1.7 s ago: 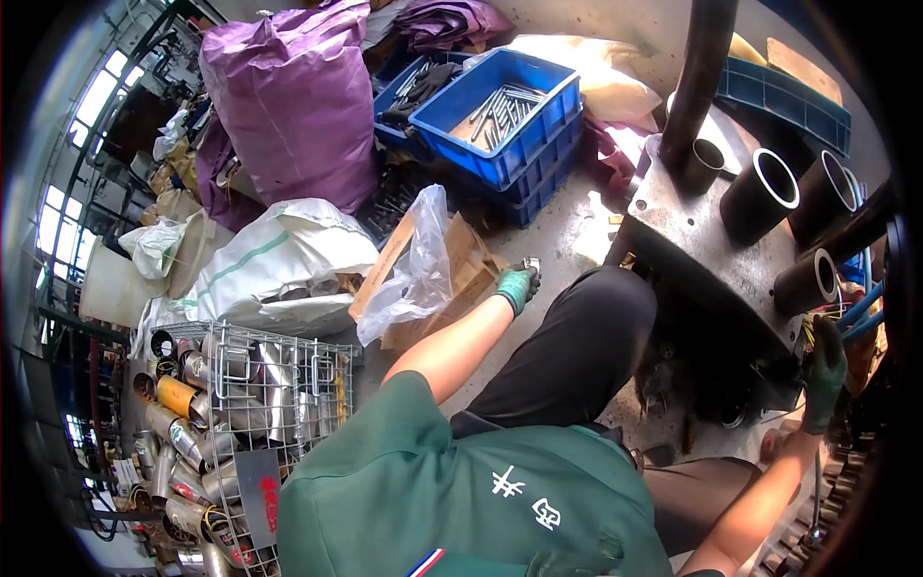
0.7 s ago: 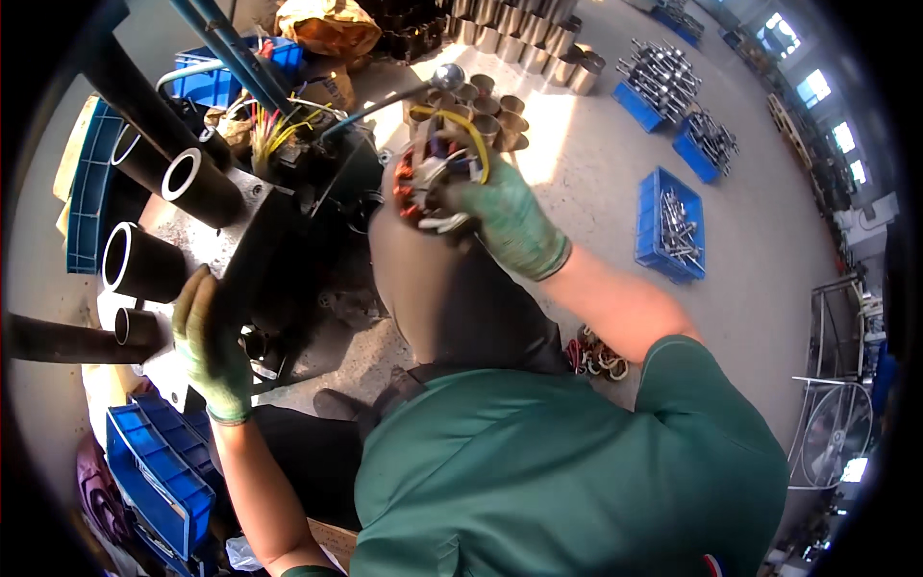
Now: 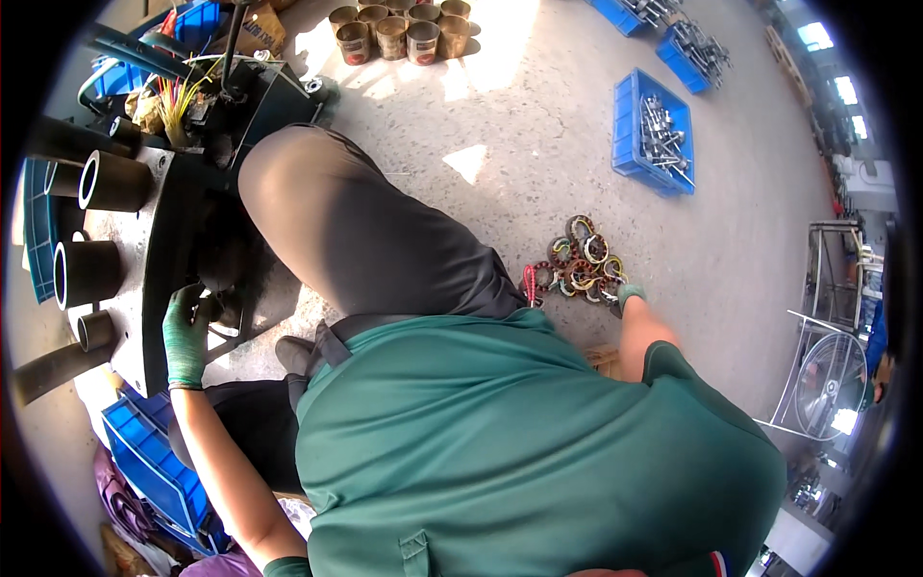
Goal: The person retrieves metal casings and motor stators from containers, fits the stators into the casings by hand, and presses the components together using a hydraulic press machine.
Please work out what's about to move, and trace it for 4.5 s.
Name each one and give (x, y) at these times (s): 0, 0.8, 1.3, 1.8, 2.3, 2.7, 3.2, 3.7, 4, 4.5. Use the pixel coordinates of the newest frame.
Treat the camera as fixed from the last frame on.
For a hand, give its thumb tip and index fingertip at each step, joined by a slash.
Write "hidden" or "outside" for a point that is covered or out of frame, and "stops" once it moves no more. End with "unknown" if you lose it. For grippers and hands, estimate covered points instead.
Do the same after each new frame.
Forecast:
yellow cylindrical motor casing: outside outside outside outside outside outside outside (135, 565) (97, 278) (147, 205)
left hand: (204, 305)/(202, 289) (183, 305)/(172, 288) (188, 559)/(193, 555) outside outside outside outside unknown
right hand: (613, 287)/(618, 287) (590, 126)/(591, 126) (232, 147)/(221, 151) (234, 229)/(232, 225) (236, 214)/(232, 211) (229, 232)/(222, 231) (222, 266)/(210, 273) (165, 323)/(136, 326) (128, 212)/(128, 226) (146, 162)/(143, 197)

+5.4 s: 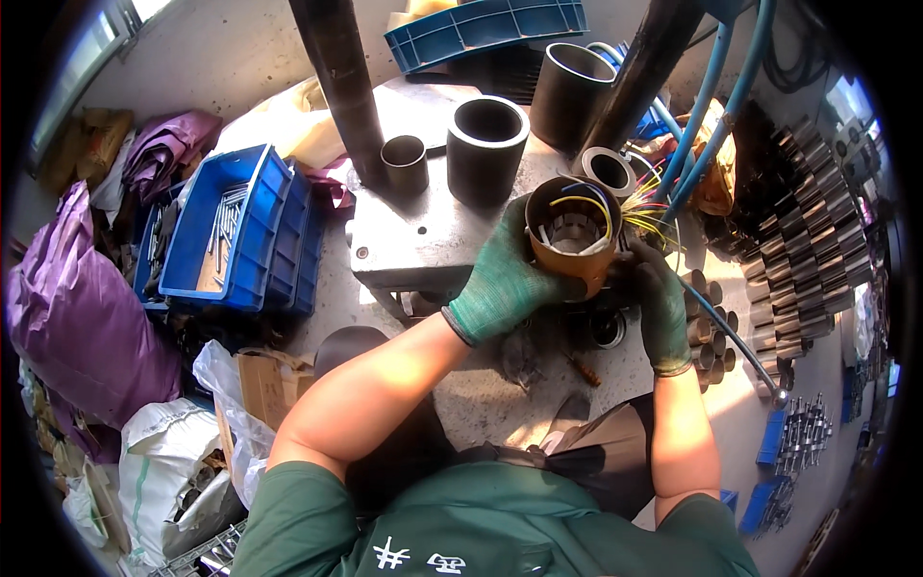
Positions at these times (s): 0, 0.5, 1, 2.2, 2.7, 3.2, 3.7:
yellow cylindrical motor casing: (573, 238) (557, 196) (547, 101) (497, 89) stops
thick-walled steel sleeve: (607, 175) (607, 175) (582, 188) (566, 194) (604, 184) (577, 215) (520, 127)
press lever with ball knob: (728, 332) (728, 332) (728, 332) (728, 332) (723, 321) (735, 300) (733, 245)
left hand: (589, 286)/(558, 196) (542, 191)/(536, 179) (587, 238)/(575, 210) (573, 308)/(576, 283) (620, 228)/(579, 154) (595, 232)/(566, 185) (544, 160)/(459, 72)
right hand: (636, 270)/(621, 248) (559, 249)/(635, 181) (589, 89)/(597, 67) (558, 93)/(579, 49) (762, 381)/(771, 354) (788, 286)/(800, 274) (786, 181)/(785, 182)

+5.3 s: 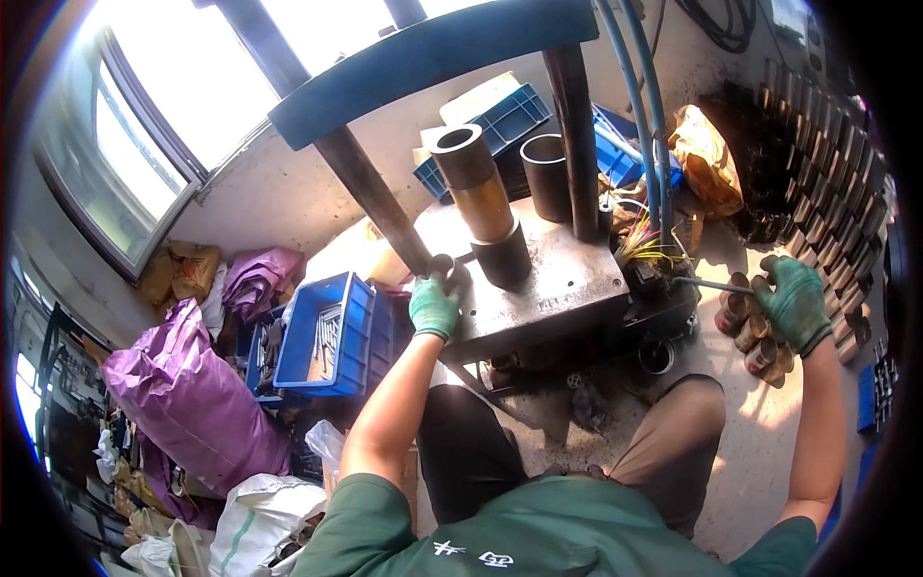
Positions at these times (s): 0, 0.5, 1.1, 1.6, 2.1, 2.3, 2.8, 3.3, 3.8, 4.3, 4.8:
small thin-walled steel tube: (443, 273) (420, 137) (443, 117) (441, 116) (446, 124) (446, 126) (451, 137) (458, 146) (460, 155) (464, 160) (464, 165)
press lever with ball knob: (725, 287) (722, 296) (720, 318) (713, 332) (715, 331) (714, 332) (714, 331) (716, 332) (716, 330) (716, 327) (712, 249)
left hand: (453, 286)/(439, 277) (412, 153)/(403, 132) (465, 132)/(428, 118) (466, 128)/(430, 124) (469, 131)/(434, 129) (471, 134)/(435, 131) (479, 142)/(440, 138) (482, 151)/(445, 146) (485, 160)/(449, 155) (486, 164)/(453, 158) (487, 163)/(456, 157)
right hand: (755, 281)/(763, 271) (755, 333)/(741, 313) (741, 384)/(738, 373) (728, 403)/(737, 404) (732, 399)/(741, 404) (732, 396)/(743, 403) (732, 397)/(742, 403) (733, 396)/(744, 401) (732, 395)/(746, 401) (732, 393)/(746, 397) (744, 160)/(739, 144)

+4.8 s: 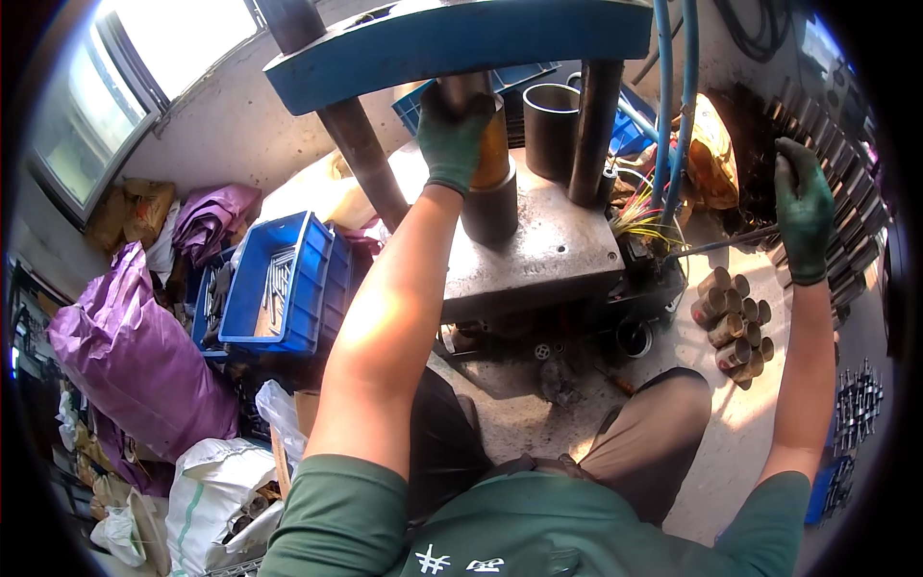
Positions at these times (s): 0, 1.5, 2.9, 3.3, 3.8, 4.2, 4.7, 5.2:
press lever with ball knob: (728, 242) (712, 318) (711, 316) (712, 315) (713, 316) (714, 316) (722, 283) (722, 220)
left hand: (491, 97)/(453, 87) (495, 102)/(447, 83) (495, 101)/(450, 80) (494, 101)/(448, 78) (494, 100)/(450, 83) (498, 101)/(452, 79) (495, 97)/(453, 78) (474, 109)/(426, 83)
right hand: (781, 163)/(778, 145) (741, 389)/(732, 380) (738, 389)/(732, 381) (738, 384)/(733, 377) (738, 388)/(731, 376) (738, 388)/(731, 378) (774, 269)/(773, 256) (737, 110)/(748, 113)

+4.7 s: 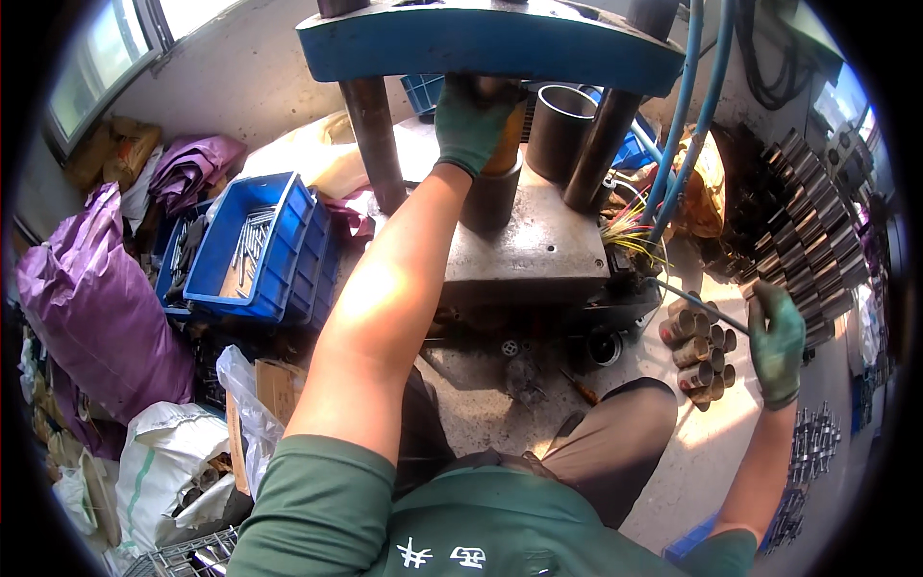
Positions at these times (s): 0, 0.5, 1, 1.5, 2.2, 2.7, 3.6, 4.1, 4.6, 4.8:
yellow cylindrical motor casing: (506, 144) (506, 144) (506, 144) (506, 144) (506, 144) (506, 144) (497, 129) (462, 107) (579, 236) (594, 264)
small thin-walled steel tube: (492, 89) (486, 84) (500, 78) (491, 73) (497, 96) (422, 134) (406, 208) stops
wide dark steel support cylinder: (490, 198) (490, 198) (490, 198) (490, 198) (490, 198) (490, 198) (486, 183) (490, 178) (485, 188) (485, 188)
press lever with ball knob: (707, 307) (712, 248) (713, 250) (711, 253) (710, 258) (703, 316) hidden hidden (711, 331) (711, 331)
left hand: (522, 87)/(483, 60) (499, 95)/(456, 59) (520, 86)/(505, 71) (516, 84)/(502, 78) (534, 126)/(492, 116) (441, 153)/(418, 139) (490, 187)/(481, 189) (490, 181)/(484, 184) (551, 261)/(544, 223) (563, 296)/(554, 248)
right hand: (759, 302)/(759, 290) (750, 152)/(758, 156) (754, 159)/(760, 166) (753, 166)/(758, 170) (758, 176)/(762, 181) (748, 333)/(754, 315) (487, 104)/(529, 66) (484, 65)/(500, 56) (641, 228)/(593, 219) (642, 261)/(590, 244)

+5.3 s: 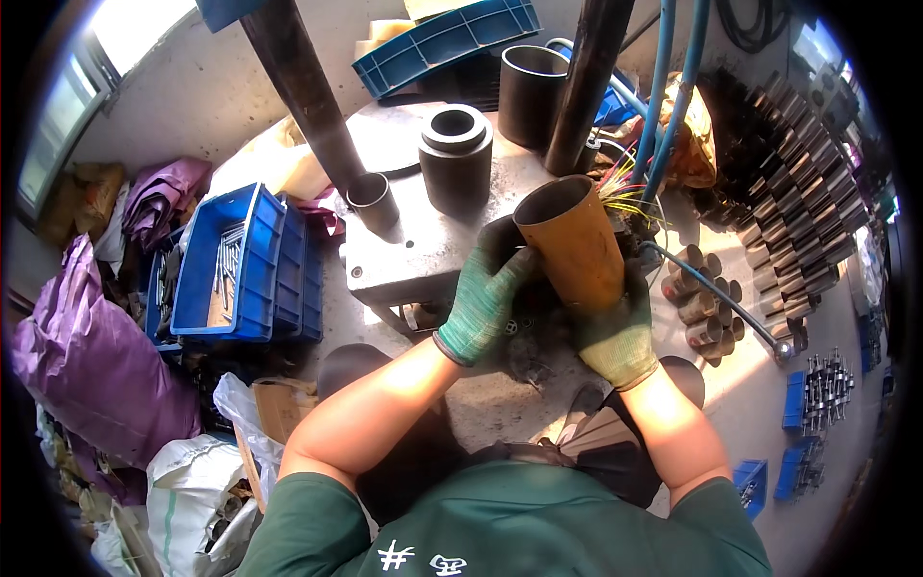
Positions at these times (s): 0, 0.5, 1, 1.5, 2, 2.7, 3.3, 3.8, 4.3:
yellow cylindrical motor casing: (571, 245) (534, 244) (501, 233) (570, 279) (659, 326) (654, 388) (675, 326) (701, 308) hidden
left hand: (540, 254)/(537, 220) (485, 217)/(540, 223) (445, 202)/(519, 210) (558, 322)/(548, 233) (537, 298)/(542, 249) (492, 285)/(496, 250) (493, 293)/(493, 258) (494, 300)/(496, 259) (515, 296)/(512, 265)
right hand: (632, 266)/(574, 255) (620, 298)/(584, 253) (630, 284)/(589, 263) (604, 279)/(594, 246) (679, 327)/(670, 316) (657, 388)/(654, 390) (679, 327)/(673, 327) (696, 309)/(690, 307) (637, 328)/(634, 314)

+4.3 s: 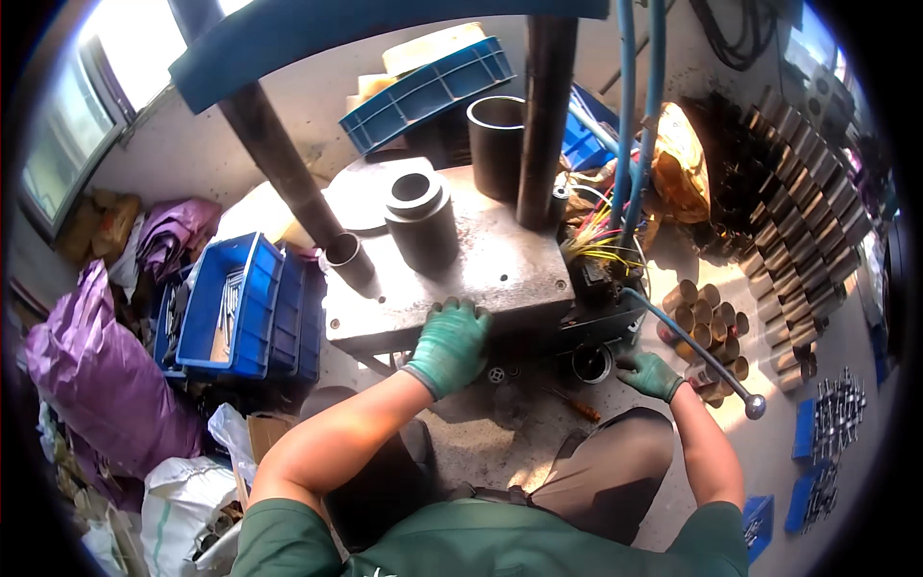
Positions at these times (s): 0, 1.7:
wide dark steel support cylinder: (424, 231) (510, 244)
left hand: (481, 349)/(478, 319) (407, 298)/(412, 274)
right hand: (618, 374)/(616, 360) (547, 229)/(541, 210)

